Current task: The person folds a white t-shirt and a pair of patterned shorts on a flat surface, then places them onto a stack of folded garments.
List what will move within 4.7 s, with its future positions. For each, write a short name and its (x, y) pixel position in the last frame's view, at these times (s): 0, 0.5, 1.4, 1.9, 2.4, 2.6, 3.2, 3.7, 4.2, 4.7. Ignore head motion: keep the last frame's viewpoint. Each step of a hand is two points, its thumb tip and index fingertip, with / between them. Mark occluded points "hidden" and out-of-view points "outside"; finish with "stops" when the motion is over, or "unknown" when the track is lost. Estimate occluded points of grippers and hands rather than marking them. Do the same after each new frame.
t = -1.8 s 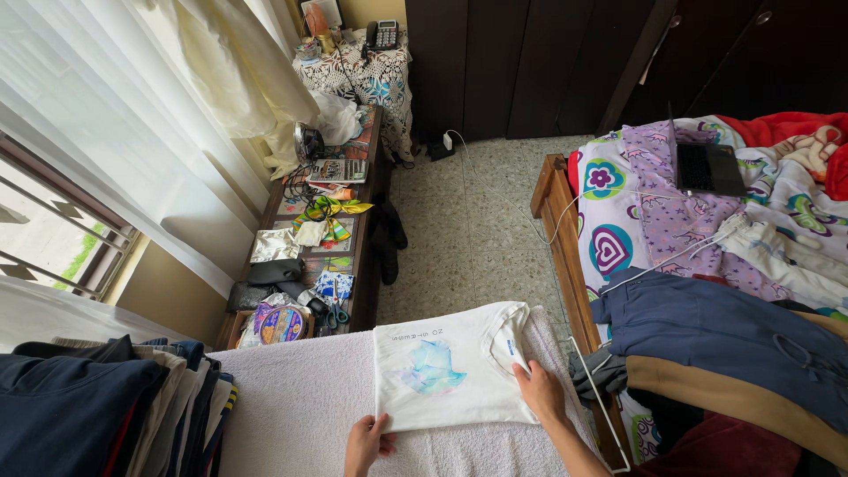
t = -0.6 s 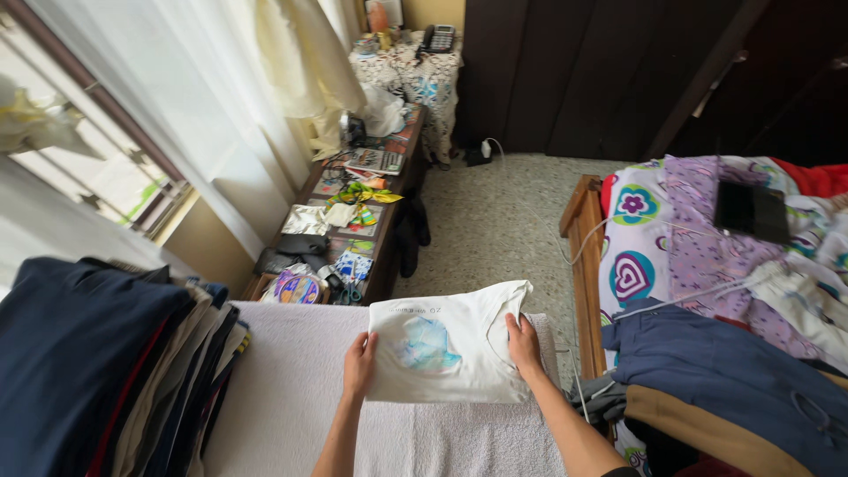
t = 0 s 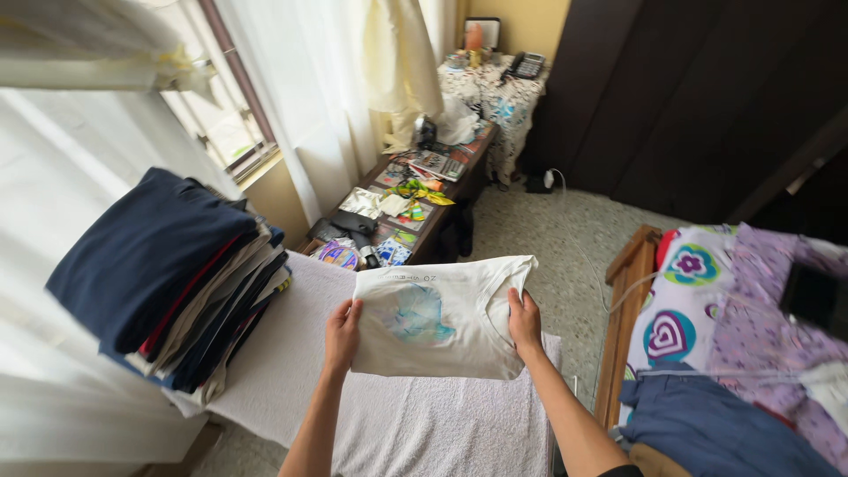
white t-shirt with blue print: (440, 319) (374, 290) (149, 244) (134, 261) (154, 263) (146, 258) (133, 250) stops
left hand: (357, 301)/(364, 301) (283, 295)/(292, 292) (24, 302)/(41, 292) (51, 332)/(81, 326) (49, 303)/(68, 303) (50, 303)/(37, 306) (156, 257)/(147, 246) (158, 260)/(134, 253) (144, 294)/(115, 287) (111, 369)/(105, 373)
right hand: (513, 290)/(509, 288) (450, 237)/(447, 237) (220, 148)/(228, 162) (172, 165)/(192, 168) (184, 178)/(204, 190) (184, 173)/(200, 172) (135, 250)/(137, 237) (154, 244)/(158, 215) (190, 207)/(207, 186) (304, 234)/(315, 232)

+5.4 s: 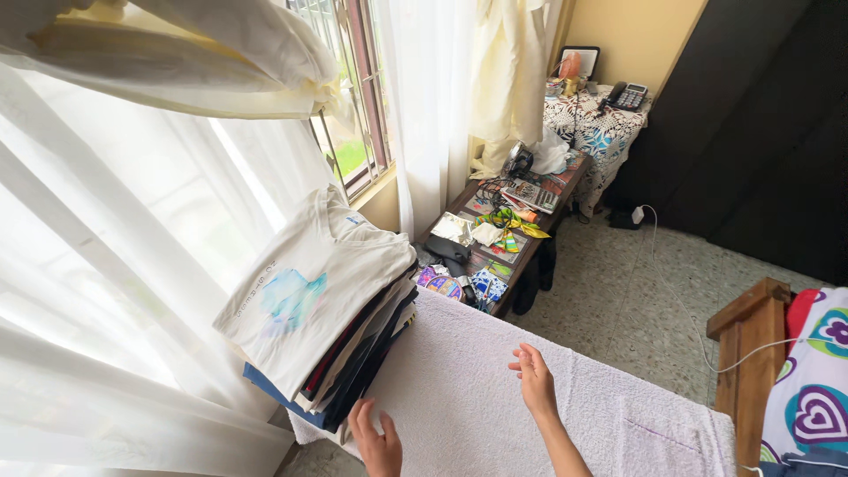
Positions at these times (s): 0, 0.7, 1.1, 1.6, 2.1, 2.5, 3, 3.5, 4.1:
left hand: (381, 411)/(373, 399) (516, 382)/(506, 348) (590, 409)/(575, 366) (636, 447)/(622, 400) (635, 462)/(628, 415) (619, 469)/(618, 426) (626, 466)/(624, 423) (670, 476)/(662, 431) outside/(685, 452)
right hand: (525, 353)/(518, 345) (638, 393)/(641, 370) (712, 431)/(719, 405) outside/(788, 460) outside outside outside outside outside

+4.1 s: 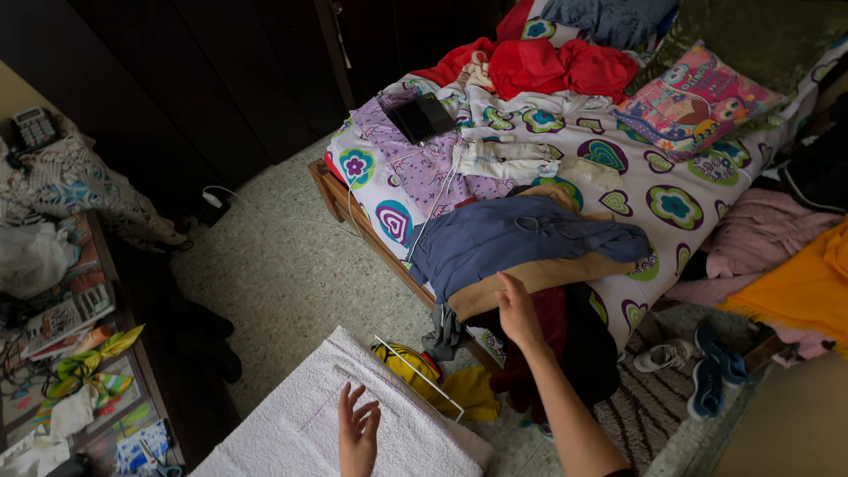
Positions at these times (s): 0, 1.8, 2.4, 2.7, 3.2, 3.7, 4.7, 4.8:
white patterned drawstring shorts: (504, 160) (504, 160) (483, 162) (460, 210) (404, 318) (327, 432) (253, 384) (247, 371)
right hand: (502, 294)/(500, 272) (478, 178)/(483, 175) (499, 160)/(500, 155) (484, 187)/(478, 174) (428, 260)/(412, 255) (354, 400)/(306, 362) (296, 267)/(292, 254) (284, 251)/(279, 238)

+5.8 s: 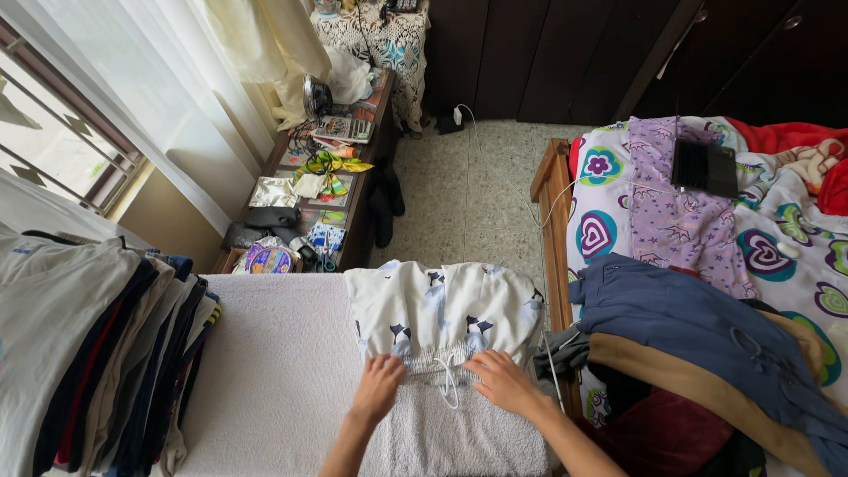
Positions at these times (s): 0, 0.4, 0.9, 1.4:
left hand: (394, 380)/(409, 370) (430, 374)/(445, 355) (447, 374)/(442, 358) (454, 353)/(443, 331)
right hand: (474, 387)/(462, 367) (445, 379)/(452, 378) (456, 336)/(453, 340) (480, 294)/(466, 307)

